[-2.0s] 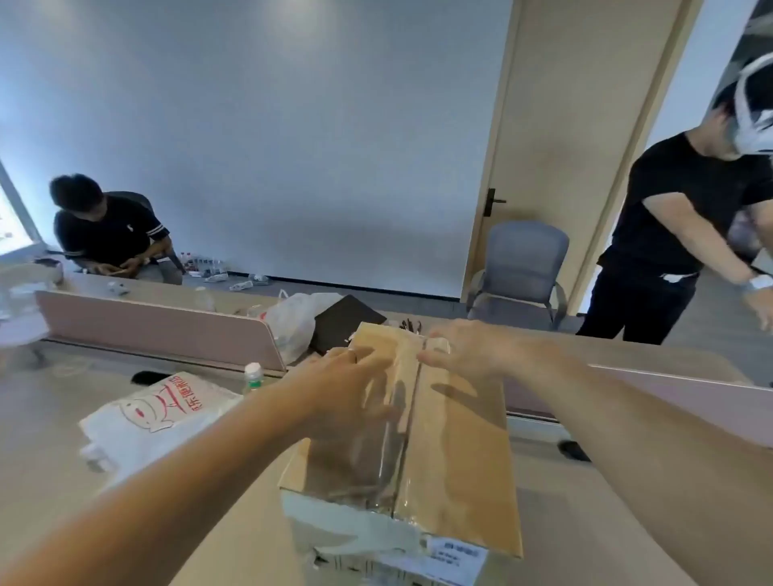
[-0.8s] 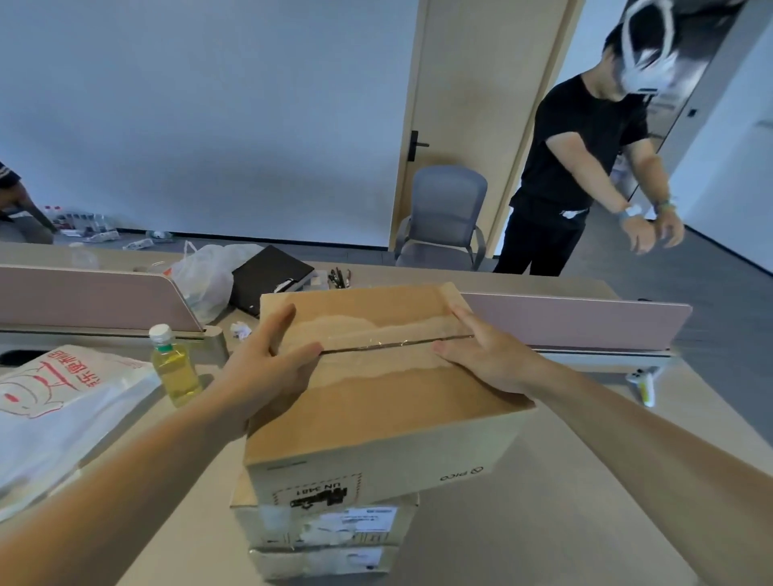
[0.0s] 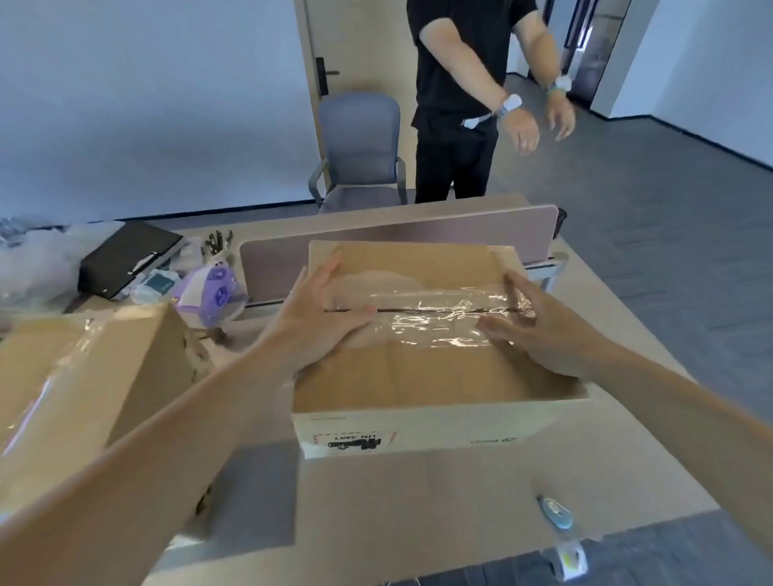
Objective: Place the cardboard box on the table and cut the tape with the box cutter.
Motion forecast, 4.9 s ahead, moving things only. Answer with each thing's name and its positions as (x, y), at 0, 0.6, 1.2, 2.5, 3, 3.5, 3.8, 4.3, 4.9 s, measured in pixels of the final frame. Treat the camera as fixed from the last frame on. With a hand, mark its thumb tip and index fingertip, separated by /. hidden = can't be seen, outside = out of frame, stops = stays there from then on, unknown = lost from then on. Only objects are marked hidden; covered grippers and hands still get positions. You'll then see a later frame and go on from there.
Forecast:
taped brown cardboard box: (429, 344) (468, 388) (458, 397) (464, 403) (465, 405) (468, 399) stops
small light blue box cutter: (556, 512) (556, 512) (556, 512) (560, 405) (547, 390) (535, 380) (537, 376) (535, 374) (540, 384)
left hand: (377, 300)/(339, 244) (427, 383)/(401, 335) (495, 405)/(482, 369) (514, 389)/(523, 363) (511, 389)/(519, 358) stops
right hand: (475, 317)/(504, 265) (505, 381)/(515, 336) (571, 446)/(568, 436) (555, 403)/(554, 394) (544, 385)/(544, 385) (536, 377)/(534, 375) (538, 375)/(534, 371) (536, 373)/(528, 370) (542, 382)/(533, 381)

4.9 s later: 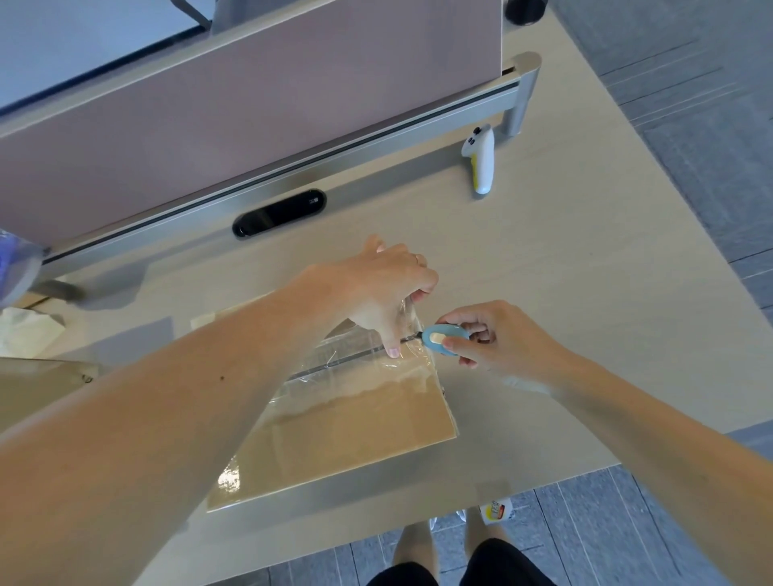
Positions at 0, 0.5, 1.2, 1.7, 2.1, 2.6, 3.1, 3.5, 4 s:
taped brown cardboard box: (324, 382) (317, 366) (314, 375) (316, 374) (316, 371) (313, 371) (296, 389) (286, 393) (286, 390)
small light blue box cutter: (444, 338) (478, 336) (462, 358) (453, 362) (452, 344) (453, 323) (265, 354) (146, 427) (148, 420)
left hand: (399, 362)/(409, 303) (437, 417)/(439, 368) (424, 458)/(434, 401) (425, 456)/(435, 403) (428, 452)/(434, 398) (447, 445)/(443, 397) (268, 346)/(291, 341) (167, 406)/(172, 399) (172, 403)/(175, 399)
right hand: (444, 340)/(433, 336) (479, 338)/(471, 330) (463, 362)/(461, 339) (447, 363)/(457, 349) (448, 334)/(457, 328) (449, 316)/(460, 311) (265, 344)/(288, 335) (173, 365)/(172, 373) (159, 369)/(194, 363)

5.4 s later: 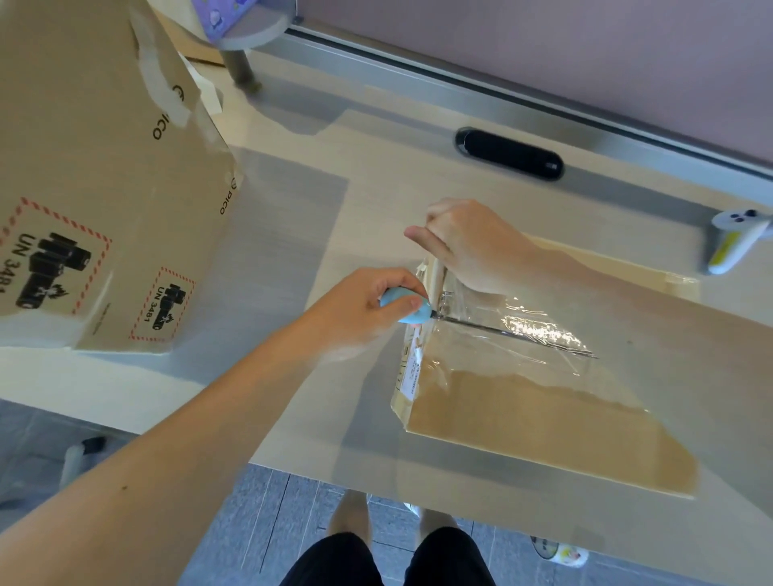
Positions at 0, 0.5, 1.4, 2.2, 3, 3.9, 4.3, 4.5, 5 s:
taped brown cardboard box: (546, 362) (548, 351) (556, 355) (557, 359) (564, 360) (569, 362) stops
small light blue box cutter: (407, 306) (365, 316) (392, 334) (399, 334) (402, 325) (397, 340) (406, 330) (406, 327) (388, 301)
left hand: (416, 301)/(424, 307) (374, 315)/(383, 310) (404, 341)/(407, 318) (411, 341)/(415, 322) (414, 331)/(416, 312) (408, 345)/(410, 326) (417, 334)/(416, 316) (415, 330)/(415, 313) (403, 305)/(398, 290)
right hand: (409, 227)/(441, 252) (422, 370)/(422, 339) (418, 442)/(418, 395) (416, 439)/(417, 399) (417, 435)/(419, 407) (419, 438)/(425, 412) (418, 438)/(421, 410) (418, 436)/(421, 410) (417, 430)/(419, 405)

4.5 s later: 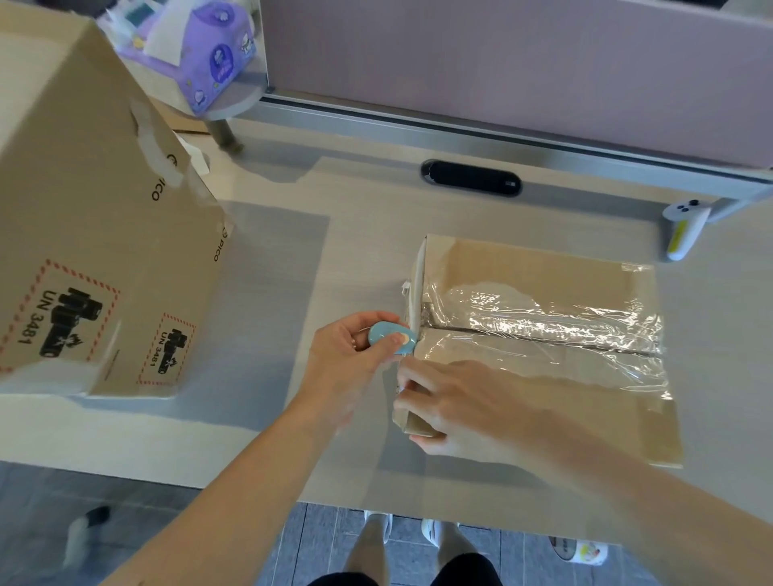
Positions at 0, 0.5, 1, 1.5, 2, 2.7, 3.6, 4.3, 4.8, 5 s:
taped brown cardboard box: (539, 347) (543, 347) (545, 350) (550, 349) (561, 350) (564, 349) (576, 345) (561, 351) (559, 355) (553, 355)
small light blue box cutter: (391, 337) (373, 315) (393, 346) (373, 317) (416, 292) (691, 338) (700, 328) (624, 338) (444, 322) (404, 308)
left hand: (400, 339)/(399, 324) (386, 318)/(380, 305) (404, 346)/(400, 331) (388, 318)/(376, 309) (423, 285)/(426, 281) (691, 334)/(700, 334) (698, 327)/(712, 320) (611, 333)/(609, 347) (444, 314)/(446, 321) (397, 303)/(409, 311)
right hand: (416, 439)/(415, 412) (414, 433)/(413, 409) (415, 444)/(412, 414) (415, 427)/(414, 406) (460, 430)/(455, 361) (673, 367)/(670, 376) (688, 362)/(691, 367) (690, 363)/(680, 366) (690, 366)/(687, 371) (688, 370)/(678, 372)

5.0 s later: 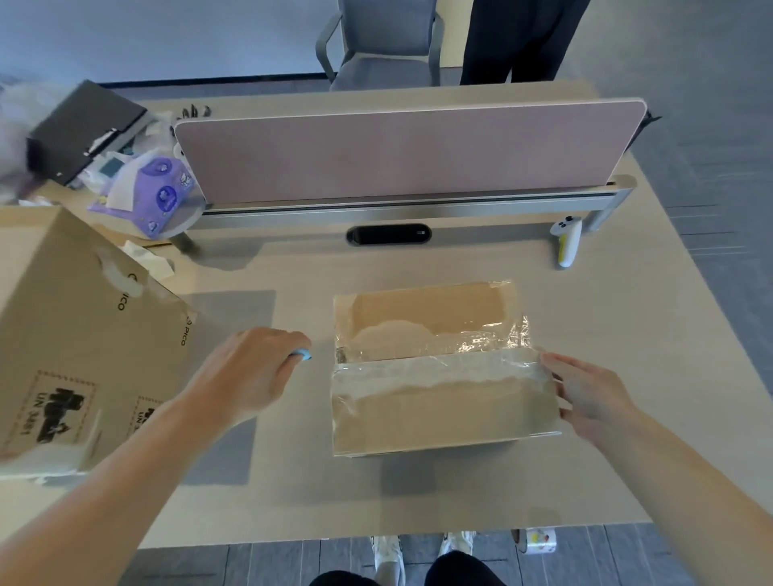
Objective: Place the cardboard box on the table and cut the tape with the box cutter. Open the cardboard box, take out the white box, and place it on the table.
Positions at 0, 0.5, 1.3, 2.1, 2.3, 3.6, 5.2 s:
taped brown cardboard box: (440, 367) (444, 375) (445, 365) (473, 387) (451, 405) (436, 373) (446, 381)
small light blue box cutter: (300, 354) (550, 378) (578, 491) stops
left hand: (294, 352)/(305, 356) (551, 383)/(552, 359) (498, 459)/(498, 351) (486, 405)/(499, 410) (418, 484)/(422, 461) (378, 291)/(391, 279) (418, 355)/(391, 360)
right hand: (535, 358)/(535, 361) (549, 362)/(532, 370) (579, 491)/(587, 487) (561, 393)/(543, 411) (540, 480)/(514, 449) (469, 292)/(466, 278) (485, 389)/(471, 357)

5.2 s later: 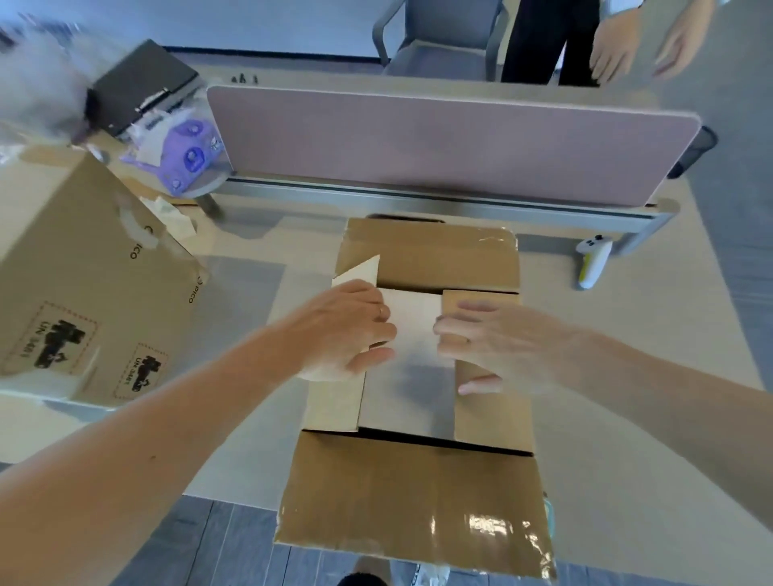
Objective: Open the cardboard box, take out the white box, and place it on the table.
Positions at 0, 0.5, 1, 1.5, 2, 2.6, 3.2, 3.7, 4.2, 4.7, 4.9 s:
white box with label: (413, 365) (413, 365) (413, 365) (413, 365) (413, 365) (413, 365) (413, 365) (419, 363) (420, 364) (419, 359) (421, 350)
left hand: (395, 348)/(368, 349) (315, 339)/(316, 336) (315, 336)/(320, 352) (317, 333)/(320, 352) (318, 334)/(322, 350) (320, 333)/(326, 343) (318, 332)/(328, 342) (365, 349)/(336, 315) (375, 344)/(341, 306) (369, 338)/(339, 294) (366, 327)/(337, 280)
right hand: (458, 395)/(452, 360) (431, 399)/(440, 357) (432, 380)/(452, 347) (513, 360)/(530, 329) (455, 379)/(487, 363) (575, 379)/(575, 353) (521, 369)/(521, 392) (473, 375)/(501, 361) (464, 362)/(496, 357) (461, 359)/(496, 324) (469, 348)/(508, 305)

